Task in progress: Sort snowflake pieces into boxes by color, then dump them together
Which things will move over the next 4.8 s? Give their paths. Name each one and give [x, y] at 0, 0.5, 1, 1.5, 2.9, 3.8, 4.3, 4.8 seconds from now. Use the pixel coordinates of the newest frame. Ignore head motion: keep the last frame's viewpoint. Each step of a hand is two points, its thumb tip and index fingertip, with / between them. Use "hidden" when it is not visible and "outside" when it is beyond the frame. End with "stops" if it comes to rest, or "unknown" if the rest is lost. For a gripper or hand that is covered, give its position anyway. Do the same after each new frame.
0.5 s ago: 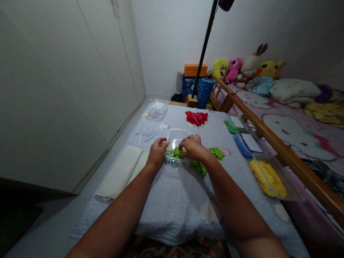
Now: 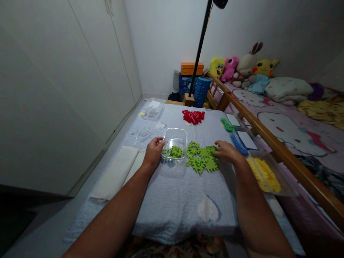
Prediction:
solid green snowflake piece: [211, 150] [211, 144] [177, 149] [176, 152] stops
green snowflake piece: hidden hidden [210, 149] [210, 149] [217, 147] [203, 137] [172, 147] [172, 148]
solid green snowflake piece: [204, 153] [204, 153] hidden hidden [207, 145] [203, 144] stops
right hand: [215, 153]/[213, 146] [212, 148]/[211, 141] [177, 154]/[175, 148] [176, 154]/[174, 151] [219, 144]/[216, 145] [207, 137]/[204, 137] [175, 143]/[173, 145] [202, 139]/[199, 136]

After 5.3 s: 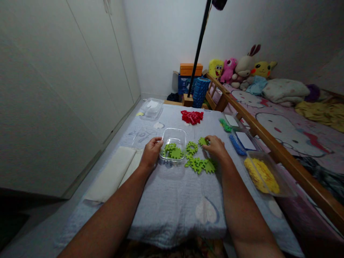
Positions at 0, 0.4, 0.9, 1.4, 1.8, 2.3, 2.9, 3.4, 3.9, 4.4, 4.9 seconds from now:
solid green snowflake piece: [204, 142] [177, 141] [174, 147] [175, 146] [175, 146] [175, 146] hidden hidden hidden hidden hidden
green snowflake ring: [192, 147] [192, 147] [192, 147] [192, 147] [194, 147] [189, 136] [169, 145] [170, 145] hidden hidden hidden
green snowflake ring: hidden hidden hidden [190, 150] [190, 150] [190, 150] [190, 150] [190, 150] [194, 146] [190, 148] [193, 134]
right hand: [204, 145]/[204, 140] [178, 146]/[178, 141] [179, 146]/[177, 144] [193, 149]/[194, 144] [196, 151]/[194, 145] [189, 142]/[188, 136] [173, 145]/[172, 145] [194, 145]/[193, 141] [197, 147]/[195, 142] [193, 149]/[186, 145] [191, 138]/[192, 127]

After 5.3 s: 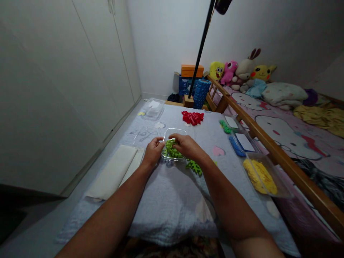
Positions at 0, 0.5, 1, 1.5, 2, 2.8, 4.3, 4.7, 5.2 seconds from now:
green snowflake piece: [190, 155] [190, 155] [189, 153] [194, 144] [194, 142] [195, 142] [177, 144] [177, 144] hidden
green snowflake piece: [191, 164] [191, 164] [191, 164] [191, 164] [191, 164] [191, 164] [192, 151] [193, 149] [190, 139]
right hand: [175, 146]/[167, 140] [189, 140]/[185, 136] [188, 158]/[188, 150] [192, 148]/[192, 139] [191, 146]/[193, 137] [192, 145]/[193, 136] [193, 153]/[193, 148] [195, 152]/[193, 147] [191, 144]/[188, 136]

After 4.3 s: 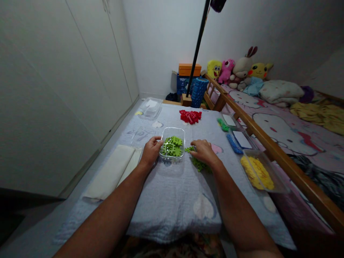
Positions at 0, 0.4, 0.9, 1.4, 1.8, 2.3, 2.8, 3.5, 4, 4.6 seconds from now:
green snowflake piece: [190, 149] [191, 148] [187, 137] [175, 143] [175, 145] hidden hidden hidden hidden hidden
green snowflake piece: [197, 163] [197, 163] [197, 163] [197, 163] [197, 163] [197, 163] [197, 160] [198, 157] [196, 154] [186, 137]
right hand: [191, 152]/[191, 146] [193, 150]/[191, 145] [188, 143]/[185, 134] [178, 150]/[172, 142] [183, 148]/[177, 139] [196, 141]/[191, 138] [185, 147]/[181, 143] [196, 162]/[195, 153] [192, 159]/[193, 151] [182, 143]/[183, 134]

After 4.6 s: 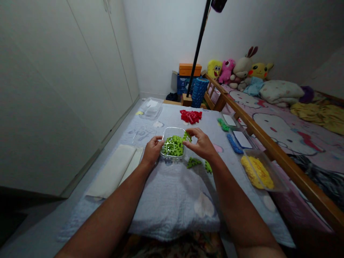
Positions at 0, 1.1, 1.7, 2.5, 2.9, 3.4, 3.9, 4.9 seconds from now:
green snowflake piece: [187, 137] [176, 142] hidden hidden hidden hidden hidden hidden
green triangular snowflake piece: [193, 163] [193, 163] [195, 156] [171, 146] [173, 147] hidden hidden hidden
solid green snowflake piece: [208, 166] [208, 166] [208, 166] [208, 166] [208, 166] [209, 163] [199, 157] [202, 156]
right hand: [183, 143]/[184, 133] [192, 157]/[190, 151] [196, 160]/[193, 153] [169, 150]/[170, 144] [194, 147]/[193, 142] [205, 163]/[205, 155] [195, 163]/[195, 152] [200, 161]/[199, 155]

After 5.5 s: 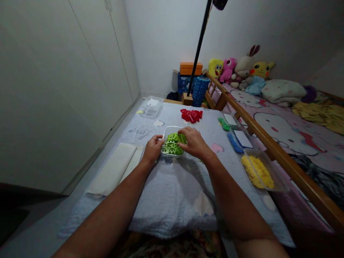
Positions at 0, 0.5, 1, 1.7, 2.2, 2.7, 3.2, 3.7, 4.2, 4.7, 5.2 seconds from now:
green snowflake ring: [202, 161] [201, 156] [200, 153] [193, 140] [172, 143] [174, 144] hidden hidden hidden hidden hidden
clear plastic lid: [141, 133] [141, 133] [141, 133] [141, 133] [141, 133] [141, 133] [144, 133] [145, 134] [148, 133] [161, 121] [173, 124]
left hand: [165, 140]/[164, 138] [166, 140]/[165, 138] [165, 140]/[164, 138] [165, 140]/[164, 138] [165, 140]/[164, 138] [161, 137]/[163, 140] [155, 145]/[154, 138] [151, 145]/[152, 145] [155, 140]/[155, 140] [159, 138]/[158, 140] [153, 131]/[152, 135]
right hand: [179, 143]/[177, 135] [173, 138]/[172, 133] [197, 160]/[196, 150] [187, 144]/[187, 136] [174, 148]/[169, 140] [189, 143]/[186, 142] [189, 143]/[187, 144] [188, 144]/[186, 145] [190, 143]/[188, 145] [191, 143]/[189, 144] [188, 142]/[191, 135]

